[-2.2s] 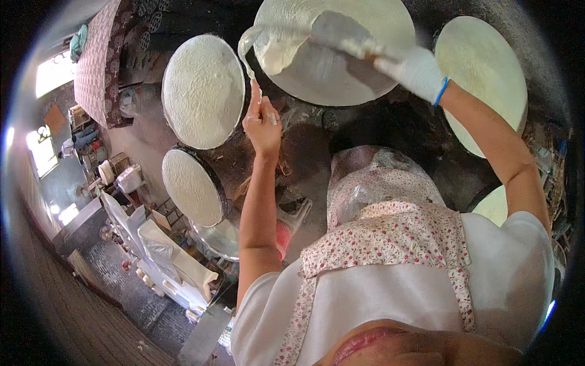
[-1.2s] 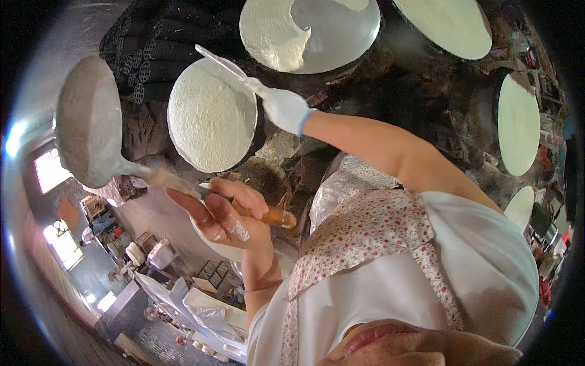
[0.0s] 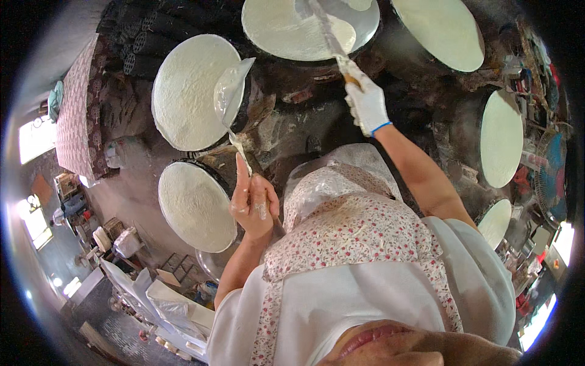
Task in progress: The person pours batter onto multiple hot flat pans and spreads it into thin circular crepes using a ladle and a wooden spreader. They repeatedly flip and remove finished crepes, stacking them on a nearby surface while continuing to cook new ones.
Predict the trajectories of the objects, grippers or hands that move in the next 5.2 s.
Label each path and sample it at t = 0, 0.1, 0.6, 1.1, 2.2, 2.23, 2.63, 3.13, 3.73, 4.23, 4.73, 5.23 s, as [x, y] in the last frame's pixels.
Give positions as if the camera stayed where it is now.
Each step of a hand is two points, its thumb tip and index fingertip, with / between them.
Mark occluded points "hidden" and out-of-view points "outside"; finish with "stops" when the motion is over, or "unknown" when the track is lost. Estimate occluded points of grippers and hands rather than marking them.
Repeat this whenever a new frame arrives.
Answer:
metal ladle with wooden handle: [239, 148] [250, 141] [285, 145] [294, 135] [272, 120] [271, 121] [254, 128] [246, 133] [246, 44] [298, 73] [270, 58] [272, 123]
long flat spreader blade with wooden handle: [333, 46] [315, 56] [355, 23] [348, 32] [369, 8] [356, 6] [341, 25] [339, 8] [330, 41] [328, 44] [395, 24] [355, 29]
left hand: [260, 180]/[239, 154] [270, 176]/[251, 148] [311, 178]/[283, 149] [318, 170]/[291, 142] [300, 161]/[275, 132] [299, 162]/[274, 133] [281, 165]/[256, 138] [276, 168]/[253, 142] [248, 48]/[237, 34] [284, 62]/[287, 60] [256, 59]/[256, 80] [260, 126]/[260, 150]
right hand: [349, 89]/[346, 70] [335, 95]/[328, 80] [377, 56]/[367, 44] [372, 72]/[364, 63] [380, 34]/[373, 22] [372, 33]/[367, 25] [361, 55]/[359, 43] [356, 40]/[355, 33] [365, 62]/[361, 51] [359, 63]/[354, 55] [392, 25]/[385, 18] [362, 41]/[354, 35]

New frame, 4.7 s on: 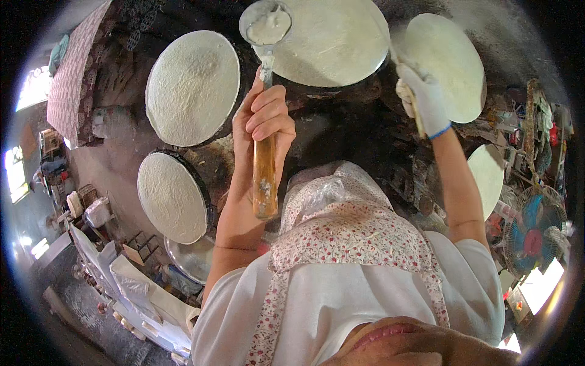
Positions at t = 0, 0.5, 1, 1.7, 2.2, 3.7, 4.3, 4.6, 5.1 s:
metal ladle with wooden handle: [266, 87] [255, 148] [255, 201] [195, 266] [201, 289] [201, 293] [198, 287] [194, 286] [199, 293]
long flat spreader blade with wooden handle: [400, 69] [361, 61] [370, 66] [272, 100] [189, 120] [213, 165] [211, 157] [251, 159] [271, 201]
left hand: [253, 84]/[248, 108] [244, 149]/[240, 173] [246, 206]/[248, 219] [193, 267]/[197, 282] [201, 293]/[204, 299] [201, 299]/[207, 308] [199, 294]/[203, 303] [196, 293]/[191, 290] [200, 299]/[206, 308]
right hand: [397, 70]/[392, 59] [363, 75]/[358, 66] [375, 69]/[368, 69] [302, 139]/[297, 114] [227, 135]/[215, 117] [244, 187]/[239, 166] [238, 184]/[234, 162] [272, 194]/[275, 170] [298, 186]/[293, 185]

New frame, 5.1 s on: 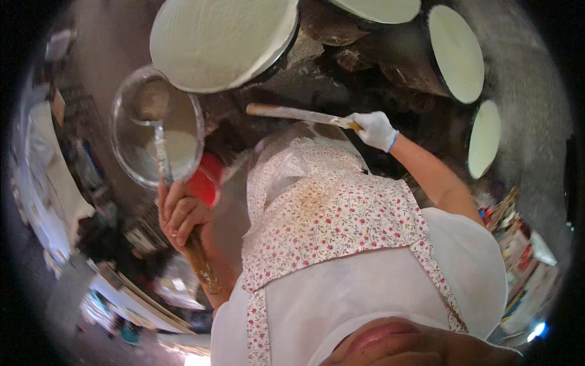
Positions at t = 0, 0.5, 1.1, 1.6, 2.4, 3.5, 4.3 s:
metal ladle with wooden handle: [165, 174] [204, 207] [208, 210] [213, 201] [218, 215] [199, 220] [196, 221]
long flat spreader blade with wooden handle: [309, 116] [326, 62] [325, 60] [320, 98] [269, 86] [224, 28] outside
thin round crepe: [222, 38] [222, 38] [222, 38] [222, 38] [222, 38] [222, 38] [207, 19]
left hand: [157, 187]/[165, 209] [203, 219]/[210, 229] [208, 221]/[214, 231] [213, 213]/[212, 210] [217, 228]/[210, 208] [197, 230]/[200, 234] [193, 232]/[202, 246]
right hand: [355, 123]/[350, 118] [342, 52]/[349, 49] [347, 44]/[351, 43] [341, 75]/[339, 74] [283, 64]/[286, 59] [284, 57]/[259, 43] [264, 21]/[273, 14]

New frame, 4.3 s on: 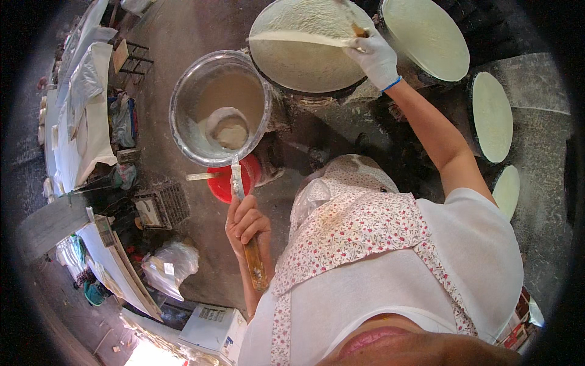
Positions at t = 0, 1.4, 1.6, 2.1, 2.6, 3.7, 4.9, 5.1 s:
metal ladle with wooden handle: [238, 188] [299, 106] [304, 104] [308, 88] [306, 70] [378, 175] [285, 154] [219, 124]
long flat spreader blade with wooden handle: [349, 16] [404, 20] [397, 17] [454, 28] hidden hidden [413, 202] [307, 128]
thin round crepe: [306, 29] [432, 41] [429, 41] [425, 26] stops
thin round crepe: [426, 38] hidden hidden [422, 41] [463, 47] [316, 328] hidden hidden
left hand: [230, 198]/[234, 212] [287, 120]/[299, 95] [292, 117]/[304, 93] [293, 100]/[305, 77] [288, 76]/[305, 64] [374, 156]/[345, 153] [270, 151]/[296, 144] [216, 120]/[225, 108]
right hand: [345, 48]/[352, 45] [407, 57]/[411, 43] [400, 49]/[404, 39] [441, 38]/[444, 37] [497, 49]/[498, 52] [277, 342]/[278, 340] [367, 248]/[395, 236] [315, 193]/[328, 164]

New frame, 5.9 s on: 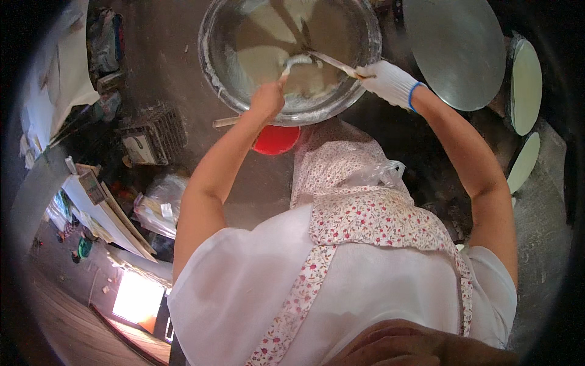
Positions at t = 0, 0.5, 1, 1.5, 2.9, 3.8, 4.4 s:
metal ladle with wooden handle: [282, 81] [301, 102] [327, 121] [310, 178] [167, 236] [489, 74] [462, 50]
long flat spreader blade with wooden handle: [336, 64] [339, 103] [360, 132] [429, 195] [387, 33] [513, 116] [486, 104]
left hand: [277, 88]/[285, 76] [302, 101]/[304, 98] [321, 110]/[317, 131] [295, 171]/[295, 197] [151, 226]/[169, 253] [489, 57]/[494, 75] [453, 60]/[467, 47]
right hand: [365, 83]/[358, 79] [361, 122]/[354, 113] [382, 178]/[375, 152] [417, 220]/[437, 223] [415, 136]/[419, 102] [487, 161]/[499, 136] [469, 144]/[477, 124]

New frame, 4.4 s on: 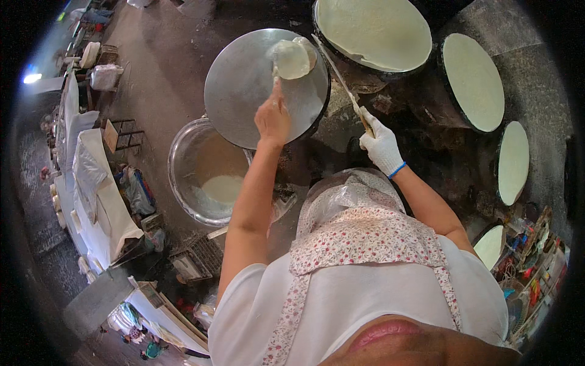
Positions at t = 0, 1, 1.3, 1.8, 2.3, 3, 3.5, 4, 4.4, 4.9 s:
metal ladle with wooden handle: [277, 84] [219, 165] [216, 175] [220, 179] [229, 187] [251, 193] [257, 190] [265, 200] [225, 162] [277, 165]
long flat spreader blade with wooden handle: [346, 87] [307, 74] [297, 68] [266, 74] [273, 67] [269, 72] [254, 90] [261, 110] [271, 108] [293, 103]
left hand: [280, 98]/[276, 78] [234, 191]/[217, 167] [235, 203]/[214, 178] [236, 198]/[216, 177] [244, 203]/[225, 186] [268, 205]/[248, 192] [276, 201]/[254, 191] [283, 210]/[265, 201] [237, 167]/[221, 158] [297, 185]/[280, 172]
right hand: [364, 137]/[363, 110] [316, 106]/[318, 89] [311, 95]/[312, 80] [281, 96]/[280, 83] [297, 88]/[292, 73] [299, 76]/[289, 70] [286, 95]/[272, 89] [299, 104]/[287, 98] [308, 98]/[291, 93] [342, 95]/[325, 87]

